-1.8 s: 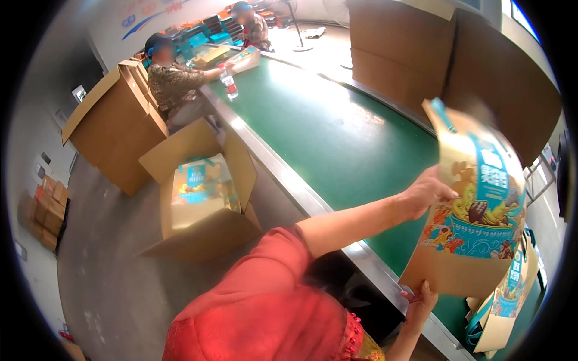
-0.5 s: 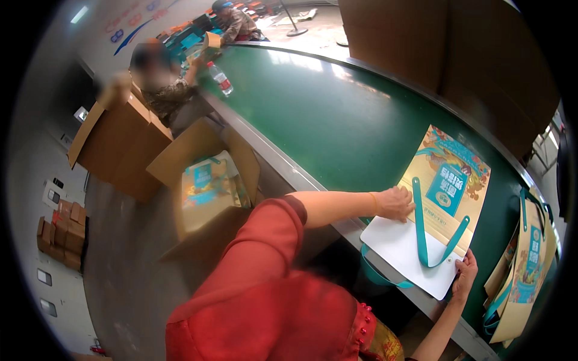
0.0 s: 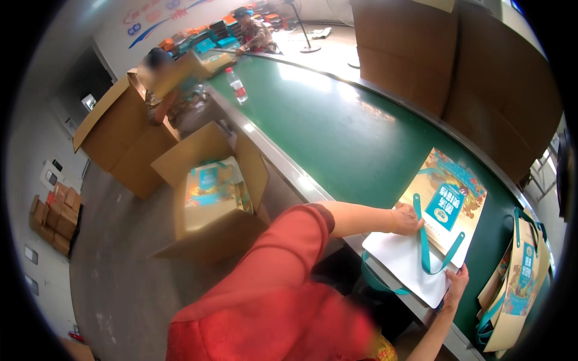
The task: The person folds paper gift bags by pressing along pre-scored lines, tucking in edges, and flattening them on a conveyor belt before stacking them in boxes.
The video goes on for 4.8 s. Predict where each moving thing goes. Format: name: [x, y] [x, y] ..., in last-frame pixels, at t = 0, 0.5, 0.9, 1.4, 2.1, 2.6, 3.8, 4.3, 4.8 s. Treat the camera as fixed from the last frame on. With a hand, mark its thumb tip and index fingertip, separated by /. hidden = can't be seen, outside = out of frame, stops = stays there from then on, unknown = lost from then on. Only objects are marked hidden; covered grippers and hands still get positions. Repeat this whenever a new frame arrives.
gold printed paper gift bag with teal handles: [435, 224] [449, 190] [443, 186] [426, 201] [418, 217] [423, 212] [426, 207] [435, 198] [437, 196]
left hand: [410, 226]/[418, 219] [469, 95]/[470, 88] [442, 168]/[447, 160] [372, 223]/[380, 213] [378, 229]/[384, 222] [389, 224]/[390, 224] [397, 218]/[403, 195] [389, 230]/[400, 223] [395, 224]/[411, 224]
right hand: [448, 272]/[457, 258] [446, 274]/[457, 259] [450, 256]/[460, 243] [447, 248]/[459, 235] [422, 267]/[421, 263] [427, 256]/[429, 258] [406, 235]/[414, 220] [410, 227]/[419, 216] [425, 262]/[427, 252]

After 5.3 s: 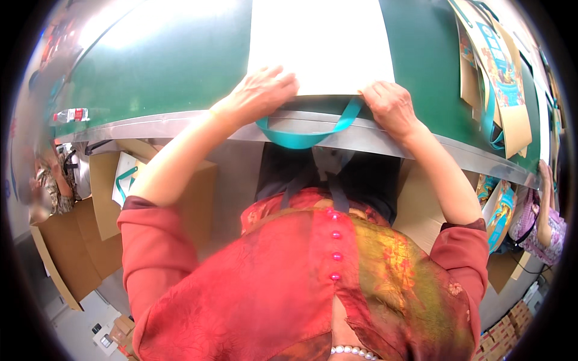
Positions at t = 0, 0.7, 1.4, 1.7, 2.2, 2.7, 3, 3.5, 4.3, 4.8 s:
gold printed paper gift bag with teal handles: [318, 36] [320, 30] [333, 8] [322, 18] [320, 28] [316, 17] [322, 3] [320, 16] [335, 37] [332, 25]
left hand: [292, 95]/[297, 88] [291, 66]/[282, 65] [284, 65]/[282, 49] [284, 68]/[283, 46] [298, 61]/[291, 38] [321, 81]/[310, 46] [310, 85]/[312, 70] [290, 89]/[295, 84] [286, 2]/outside outside
right hand: [367, 95]/[366, 91] [352, 71]/[360, 74] [340, 70]/[349, 69] [339, 68]/[342, 48] [328, 73]/[337, 45] [331, 73]/[342, 46] [336, 67]/[349, 40] [411, 85]/[409, 60] [389, 92]/[386, 90] [392, 58]/[394, 75]

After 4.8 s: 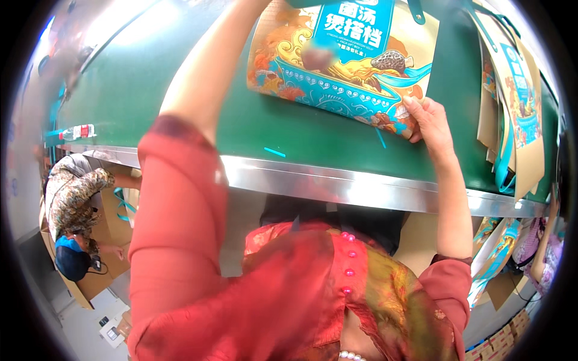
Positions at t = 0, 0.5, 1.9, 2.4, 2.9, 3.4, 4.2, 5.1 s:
gold printed paper gift bag with teal handles: [343, 54] [352, 44] [342, 40] [358, 31] [329, 59] [365, 2] [371, 23] [347, 39]
left hand: outside [284, 68]/[266, 49] [328, 95]/[308, 56] [346, 139]/[341, 115] [281, 100]/[287, 89] outside [314, 114]/[307, 90] [280, 107]/[288, 97]
right hand: [408, 96]/[408, 113] [402, 92]/[413, 106] [410, 15]/[413, 18] [438, 51]/[431, 45] [321, 144]/[313, 135] [457, 138]/[466, 125] [454, 100]/[464, 90] [410, 116]/[419, 125]

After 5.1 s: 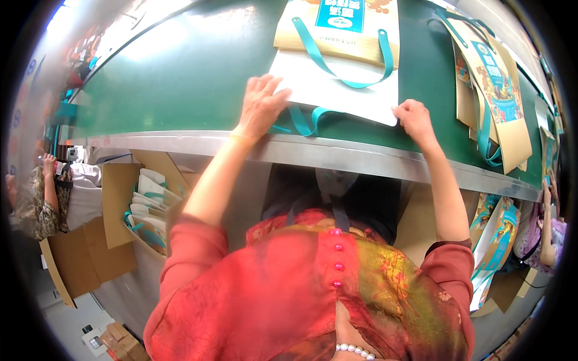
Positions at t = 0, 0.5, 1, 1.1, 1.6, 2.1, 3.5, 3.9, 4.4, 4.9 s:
gold printed paper gift bag with teal handles: [336, 45] [338, 41] [339, 40] [338, 40] [335, 41] [336, 38] [340, 37] [327, 70] [335, 55] [332, 59]
left hand: [283, 100]/[290, 90] [295, 101]/[298, 97] [303, 90]/[299, 88] [303, 91]/[301, 88] [347, 97]/[335, 87] [302, 81]/[302, 69] [310, 93]/[308, 92] [299, 128]/[297, 129] [314, 100]/[309, 101] [314, 101]/[312, 83]
right hand: [393, 107]/[402, 114] [371, 112]/[370, 111] [364, 102]/[367, 101] [360, 98]/[364, 98] [358, 95]/[362, 96] [350, 91]/[347, 77] [365, 104]/[362, 98] [355, 139]/[353, 133] [369, 76]/[372, 78] [347, 108]/[353, 84]

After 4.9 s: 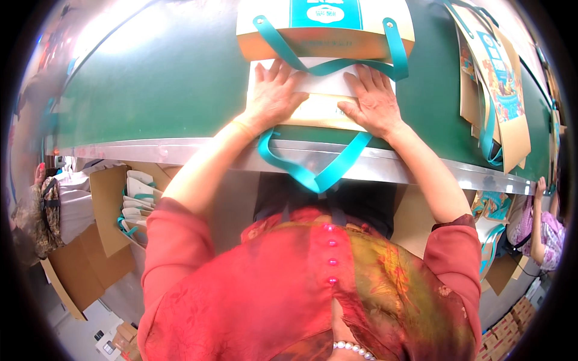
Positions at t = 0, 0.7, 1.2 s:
gold printed paper gift bag with teal handles: [325, 47] [323, 46] [324, 24]
left hand: [305, 94]/[303, 75] [324, 124]/[326, 113] [313, 123]/[319, 113]

